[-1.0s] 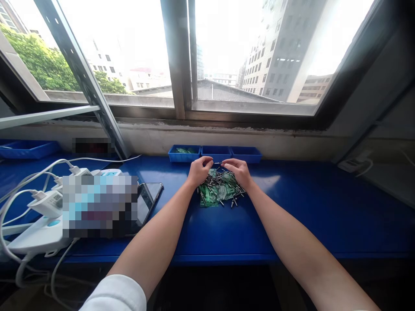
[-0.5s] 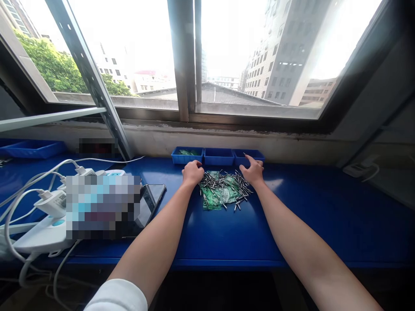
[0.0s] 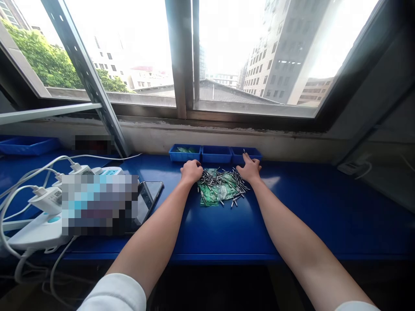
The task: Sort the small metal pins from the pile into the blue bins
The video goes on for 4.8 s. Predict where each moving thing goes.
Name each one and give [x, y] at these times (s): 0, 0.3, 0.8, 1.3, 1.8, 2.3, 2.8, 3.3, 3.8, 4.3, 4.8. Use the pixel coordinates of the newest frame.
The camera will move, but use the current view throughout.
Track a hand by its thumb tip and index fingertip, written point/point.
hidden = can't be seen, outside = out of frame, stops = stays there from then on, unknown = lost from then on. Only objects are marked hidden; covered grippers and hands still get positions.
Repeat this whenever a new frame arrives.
small metal pin: hidden hidden hidden [235, 169] [232, 167] [223, 166] [220, 168] [232, 156] [243, 155] hidden hidden
left hand: [200, 168]/[201, 166] [200, 168]/[201, 166] [200, 168]/[200, 166] [204, 168]/[202, 166] [205, 166]/[205, 163] [221, 171]/[222, 165] [214, 166]/[217, 168] [206, 159]/[204, 152] [200, 163]/[199, 160] [201, 164]/[201, 162] [204, 166]/[201, 166]
right hand: [238, 166]/[244, 154] [238, 168]/[243, 155] [238, 169]/[243, 155] [236, 169]/[236, 171] [234, 168]/[234, 171] [227, 165]/[225, 168] [225, 166]/[224, 170] [235, 163]/[233, 159] [240, 165]/[242, 156] [239, 166]/[242, 156] [233, 170]/[233, 172]

